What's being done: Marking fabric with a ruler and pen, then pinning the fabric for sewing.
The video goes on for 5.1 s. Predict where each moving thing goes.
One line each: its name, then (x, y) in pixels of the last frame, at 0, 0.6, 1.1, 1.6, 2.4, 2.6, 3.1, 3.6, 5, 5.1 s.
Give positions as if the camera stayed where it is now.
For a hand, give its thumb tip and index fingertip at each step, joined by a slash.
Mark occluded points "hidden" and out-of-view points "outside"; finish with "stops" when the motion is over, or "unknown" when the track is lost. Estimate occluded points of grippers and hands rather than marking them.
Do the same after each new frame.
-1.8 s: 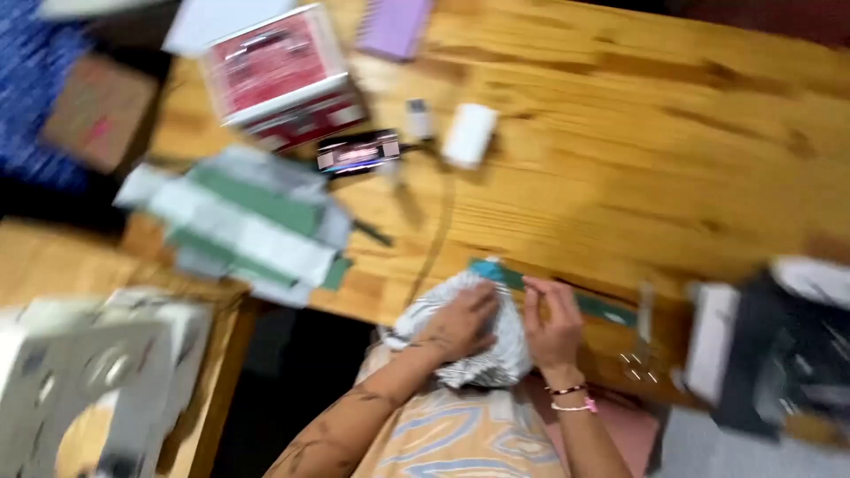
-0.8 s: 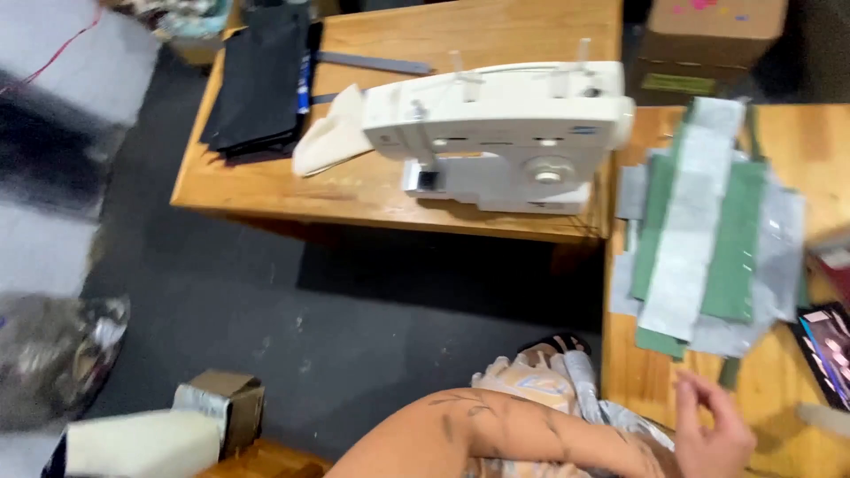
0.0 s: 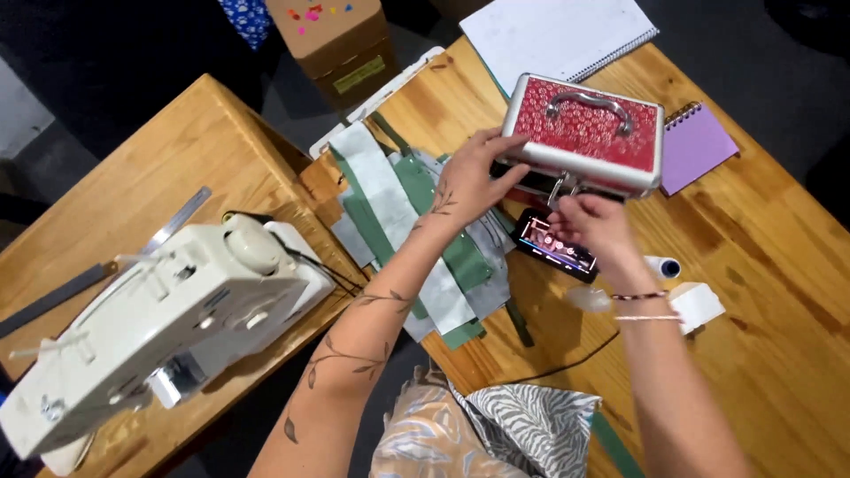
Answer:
red metal-trimmed sewing case: (584, 137) (603, 112) (603, 106) (606, 89) (610, 93) (607, 104) (573, 146) (554, 175) stops
thin green tool: hidden hidden hidden (640, 178) (624, 156) (567, 176) hidden hidden hidden hidden
left hand: (529, 168)/(528, 136) (555, 50)/(556, 28) (556, 50)/(557, 27) (562, 28)/(564, 9) (567, 19)/(570, 2) (563, 43)/(565, 20) (496, 184)/(499, 159) (458, 272)/(430, 231) (586, 440)/(593, 420) (554, 460)/(568, 434)
right hand: (565, 197)/(560, 204) (592, 154)/(580, 150) (572, 135)/(561, 129) (643, 185)/(637, 173) (623, 159)/(620, 150) (568, 182)/(561, 166) (483, 268)/(498, 255) (476, 254)/(515, 255) (646, 468)/(647, 455) outside

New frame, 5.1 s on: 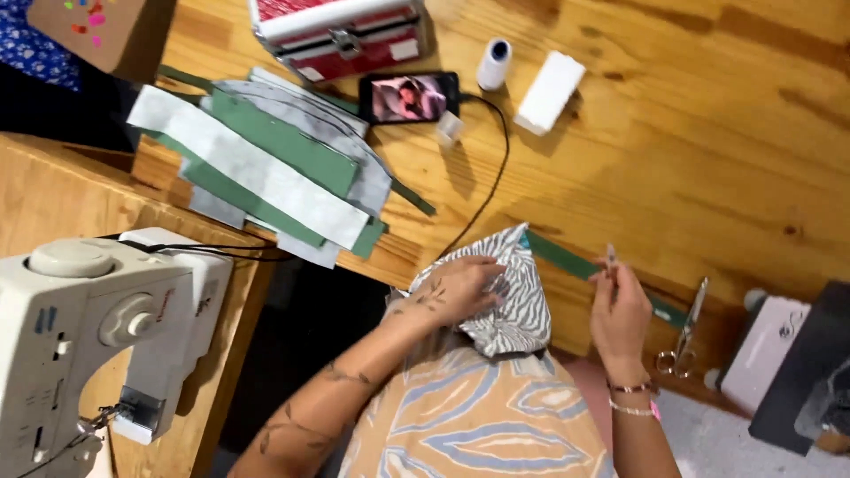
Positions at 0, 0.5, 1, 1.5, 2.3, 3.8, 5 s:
translucent teal ruler: (584, 270) (617, 271) (606, 241) (597, 209) (572, 197) (561, 194) (570, 196)
zebra-print fabric: (494, 295) (480, 306) (480, 317) (477, 337) (485, 331) (529, 353) (522, 354)
orange pen with clear cap: (612, 266) (598, 259) (579, 267) (572, 281) (619, 289) (599, 234) (588, 233)
left hand: (498, 299)/(503, 271) (517, 300)/(528, 267) (520, 289)/(531, 263) (519, 285)/(530, 254) (514, 285)/(515, 268) (568, 302)/(566, 272) (568, 300)/(561, 265)
right hand: (604, 272)/(595, 267) (582, 281)/(599, 268) (570, 265)/(572, 261) (573, 274)/(571, 256) (612, 264)/(617, 260) (577, 247)/(579, 246) (561, 239)/(569, 234)

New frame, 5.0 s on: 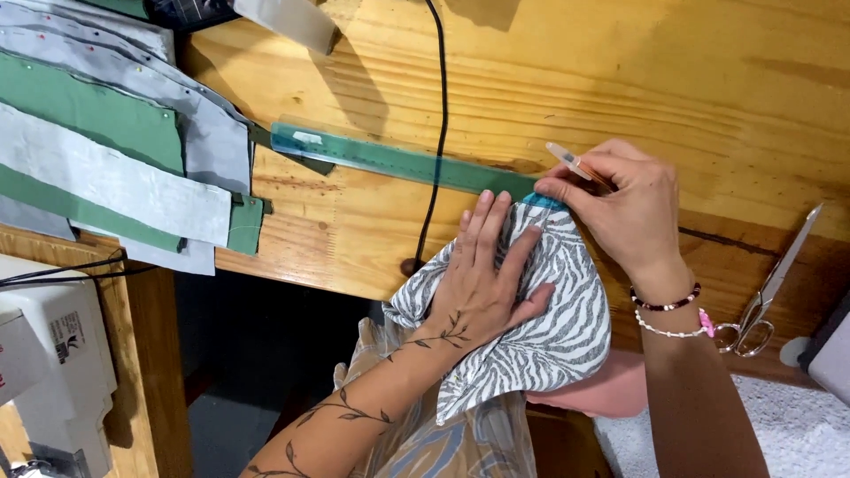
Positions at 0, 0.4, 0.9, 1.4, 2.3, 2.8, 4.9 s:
left hand: (553, 279)/(538, 227) (554, 278)/(535, 212) (553, 278)/(526, 203) (553, 277)/(522, 200) (552, 279)/(521, 196) (552, 280)/(522, 195) (526, 271)/(515, 263)
right hand: (535, 182)/(548, 172) (530, 179)/(548, 169) (554, 183)/(556, 169) stops

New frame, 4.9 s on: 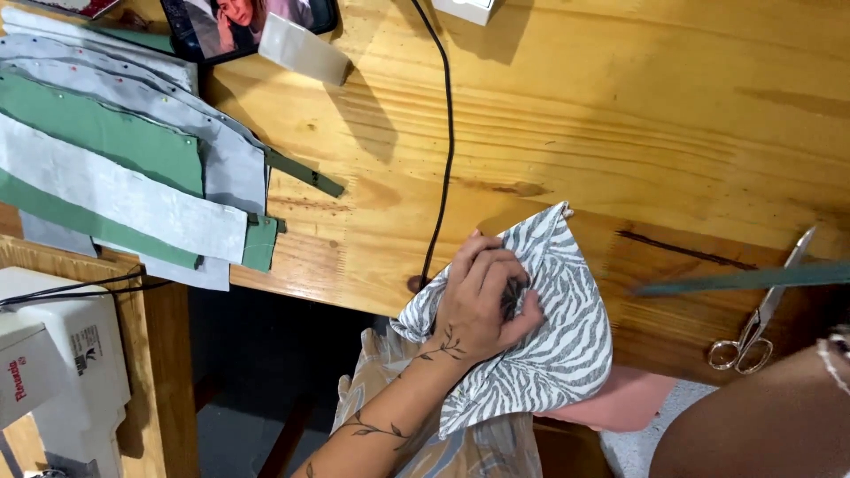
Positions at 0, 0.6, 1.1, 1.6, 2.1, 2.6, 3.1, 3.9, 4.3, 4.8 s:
translucent teal ruler: hidden (651, 262) (644, 254) (637, 261) stops
zebra-print fabric: (521, 325) (500, 332) (492, 328) (491, 327) (493, 329) (493, 329) (491, 327) (490, 327) (490, 328) (483, 334)
orange pen with clear cap: hidden (531, 232) (585, 276) (585, 288) (581, 283) (572, 278) (567, 287) (568, 286) (565, 286) (580, 268)
left hand: (533, 287)/(521, 279) (497, 280)/(501, 264) (496, 281)/(512, 250) (497, 286)/(512, 245) (500, 289)/(514, 245) (500, 285)/(519, 240) (499, 285)/(520, 239) (500, 286)/(518, 241) (501, 286)/(519, 241) (484, 272)/(480, 224)

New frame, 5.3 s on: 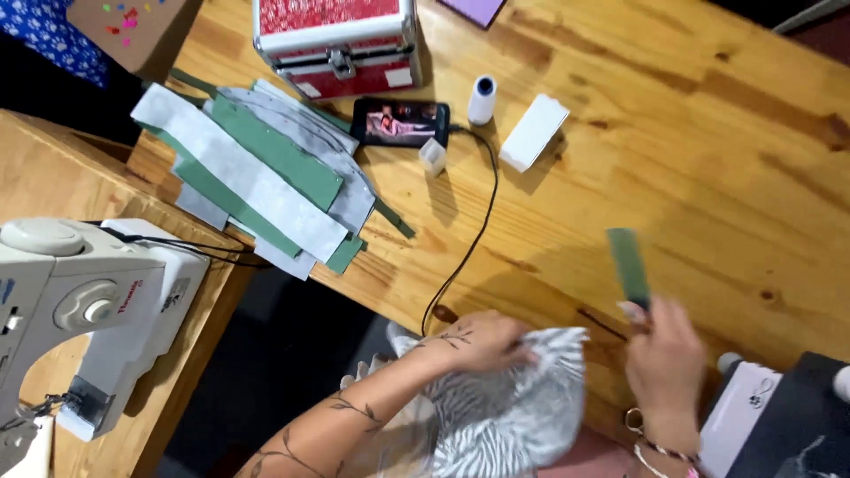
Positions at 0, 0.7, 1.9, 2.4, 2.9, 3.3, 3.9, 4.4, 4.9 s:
translucent teal ruler: (635, 285) (696, 340) outside outside outside outside outside outside outside
zebra-print fabric: (505, 398) (576, 291) hidden hidden hidden hidden hidden hidden hidden
orange pen with clear cap: (635, 313) (710, 341) outside outside outside outside outside outside outside
left hand: (541, 354)/(514, 346) (526, 222)/(528, 215) outside unknown
right hand: (637, 310)/(641, 312) (684, 316)/(694, 353) outside outside outside outside outside outside outside

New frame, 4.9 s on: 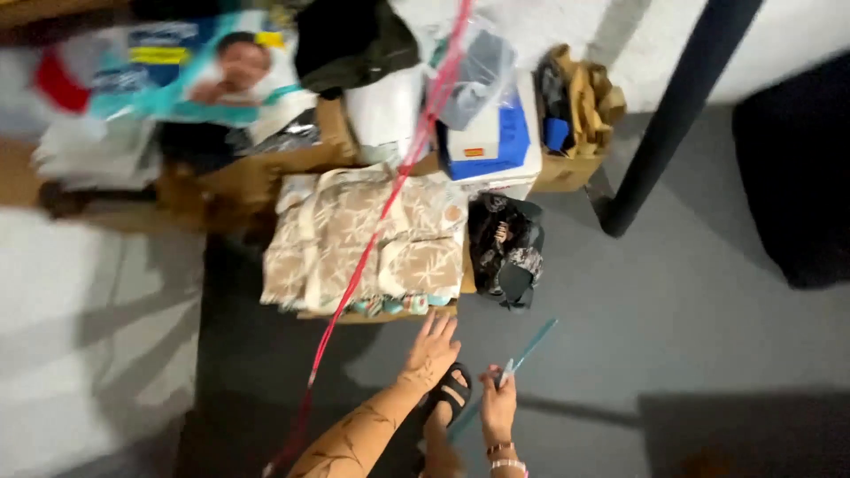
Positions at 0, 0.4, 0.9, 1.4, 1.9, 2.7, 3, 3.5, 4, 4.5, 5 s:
translucent teal ruler: (507, 374) (490, 301) (460, 304) (472, 291) (474, 267) (482, 275) (481, 267) (466, 299) (475, 298) stops
orange pen with clear cap: (505, 376) (484, 306) (465, 306) (469, 296) (458, 282) (461, 284) (460, 281) (465, 314) stops
beige leaf-print tote bag: (365, 246) (365, 246) (360, 240) (357, 238) (355, 227) (359, 222) (361, 215) stops
left hand: (453, 342)/(450, 344) (453, 301)/(460, 293) (450, 283)/(449, 281) (457, 265)/(454, 264) (444, 260)/(455, 252) (446, 257)/(447, 249) (445, 251)/(454, 246) (440, 253)/(450, 244) (432, 244)/(450, 243) stops
right hand: (484, 374)/(484, 367) (471, 308)/(472, 303) (443, 299)/(446, 295) (450, 287)/(455, 281) (447, 270)/(451, 269) (449, 270)/(451, 271) (452, 267)/(456, 267) (463, 308)/(481, 285) stops

